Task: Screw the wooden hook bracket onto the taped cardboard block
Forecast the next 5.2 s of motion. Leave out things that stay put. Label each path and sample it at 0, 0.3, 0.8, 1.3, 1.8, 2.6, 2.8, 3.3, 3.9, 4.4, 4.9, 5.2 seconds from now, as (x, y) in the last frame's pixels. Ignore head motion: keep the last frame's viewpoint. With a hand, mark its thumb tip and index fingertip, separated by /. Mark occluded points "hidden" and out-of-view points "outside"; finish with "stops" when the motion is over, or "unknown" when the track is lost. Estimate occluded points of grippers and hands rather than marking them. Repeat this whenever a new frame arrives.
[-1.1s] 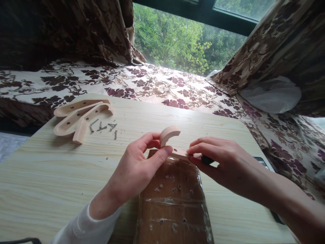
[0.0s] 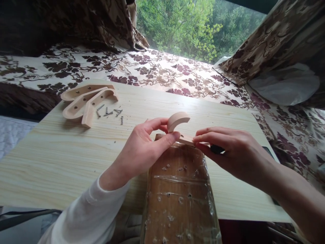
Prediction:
black-handled screwdriver: (216, 149) (217, 149) (211, 149) (201, 142) (199, 137) (297, 84) (314, 101) (231, 124) (221, 126) (212, 120) (213, 121) (216, 125)
small metal screw: (193, 141) (194, 142) (193, 143) (189, 143) (188, 140) (190, 139) (191, 138) (191, 139) (204, 152) (202, 149) stops
left hand: (181, 134)/(178, 125) (183, 135)/(179, 130) (171, 141)/(170, 136) (188, 170)/(198, 150) (189, 167)/(197, 146) (197, 166)/(195, 142) (199, 167)/(194, 142) (197, 168)/(195, 142) (198, 168)/(196, 143) stops
right hand: (201, 146)/(193, 146) (202, 146)/(195, 147) (201, 145)/(194, 148) (199, 144)/(193, 149) (197, 141)/(190, 143) (251, 90)/(234, 100) unknown

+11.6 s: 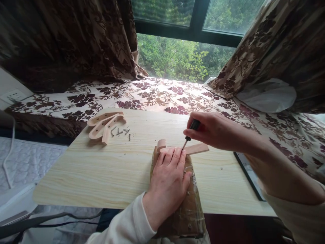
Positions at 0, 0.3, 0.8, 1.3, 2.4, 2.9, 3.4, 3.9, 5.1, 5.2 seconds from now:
black-handled screwdriver: (189, 135) (191, 135) (214, 138) (205, 160) (206, 155) (198, 140) (193, 140) (190, 135) (187, 137) (186, 137)
left hand: (191, 171)/(186, 151) (191, 172)/(186, 151) (186, 169)/(188, 151) (183, 172)/(185, 152) (187, 172)/(186, 152) stops
right hand: (186, 133)/(192, 133) (189, 133)/(193, 133) (220, 137)/(223, 138) (206, 165)/(208, 162) (203, 158)/(201, 155) (196, 139)/(198, 140) (191, 137)/(193, 139) (189, 131)/(191, 131) (185, 133)/(189, 132) (186, 135)/(187, 133)

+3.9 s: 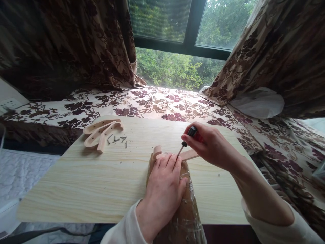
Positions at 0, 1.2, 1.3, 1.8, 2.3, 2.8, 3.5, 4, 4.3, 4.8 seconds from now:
black-handled screwdriver: (186, 141) (183, 143) (182, 143) (184, 143) (185, 142) (184, 142) (191, 147) (187, 153) (187, 152) (203, 136)
left hand: (185, 177)/(182, 158) (184, 177)/(182, 157) (184, 177)/(182, 158) (185, 176)/(182, 157) (184, 176)/(182, 158) (183, 176)/(183, 158) (158, 168)/(154, 158) (159, 162)/(152, 147) (158, 161)/(151, 147) (182, 185)/(182, 161)
right hand: (184, 138)/(187, 138) (181, 140)/(185, 138) (181, 141)/(183, 139) (182, 139)/(185, 140) (182, 137)/(187, 139) (181, 139)/(184, 139) (189, 149)/(184, 151) (183, 156)/(187, 161) (184, 155)/(186, 159) (196, 129)/(199, 134)

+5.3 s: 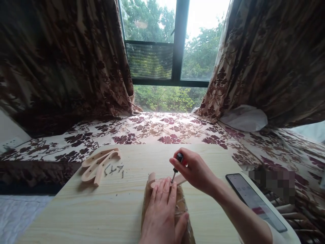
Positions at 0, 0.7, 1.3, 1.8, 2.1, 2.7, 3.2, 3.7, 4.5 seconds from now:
curved wooden hook bracket: (170, 180) (168, 173) (168, 173) (167, 173) (168, 172) (167, 173) (168, 172) (169, 172) (166, 173)
black-handled screwdriver: (176, 167) (176, 161) (173, 160) (171, 160) (171, 159) (172, 160) (174, 158) (176, 159) (193, 171)
small metal screw: (172, 182) (169, 175) stops
left hand: (182, 212)/(176, 183) (176, 198)/(173, 174) (177, 198)/(173, 173) (178, 198)/(173, 174) (178, 199)/(174, 174) (178, 199)/(173, 174) (177, 198)/(173, 173) (177, 199)/(173, 174) (165, 210)/(168, 191)
right hand: (172, 160)/(176, 163) (174, 152)/(176, 156) (168, 153)/(172, 156) (167, 153)/(171, 156) (167, 152)/(171, 156) (169, 152)/(173, 156) (170, 152)/(175, 155) (172, 153)/(176, 156) (184, 173)/(187, 176)

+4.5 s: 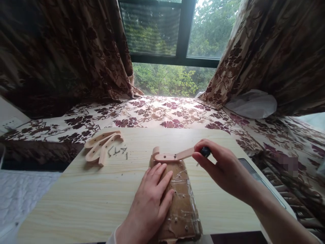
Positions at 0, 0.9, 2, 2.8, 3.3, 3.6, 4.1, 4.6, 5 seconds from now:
curved wooden hook bracket: (173, 156) (174, 171) (174, 172) (173, 167) stops
black-handled screwdriver: (204, 154) (201, 156) (198, 144) (184, 152) (180, 157) (180, 156) (176, 154) stops
small metal screw: (175, 156) (175, 156) (172, 159) (177, 168) (176, 175) stops
left hand: (170, 189)/(173, 173) (175, 197)/(177, 178) (176, 196)/(178, 180) (180, 191)/(180, 169) (177, 191)/(178, 170) (178, 192)/(179, 170) (177, 189)/(178, 170) stops
right hand: (193, 156)/(197, 159) (187, 160)/(188, 160) (188, 148)/(189, 152) (173, 145)/(181, 151) (172, 148)/(179, 154) (172, 149)/(177, 154) (172, 151)/(175, 151) (174, 154)/(175, 153) (173, 151)/(176, 151)

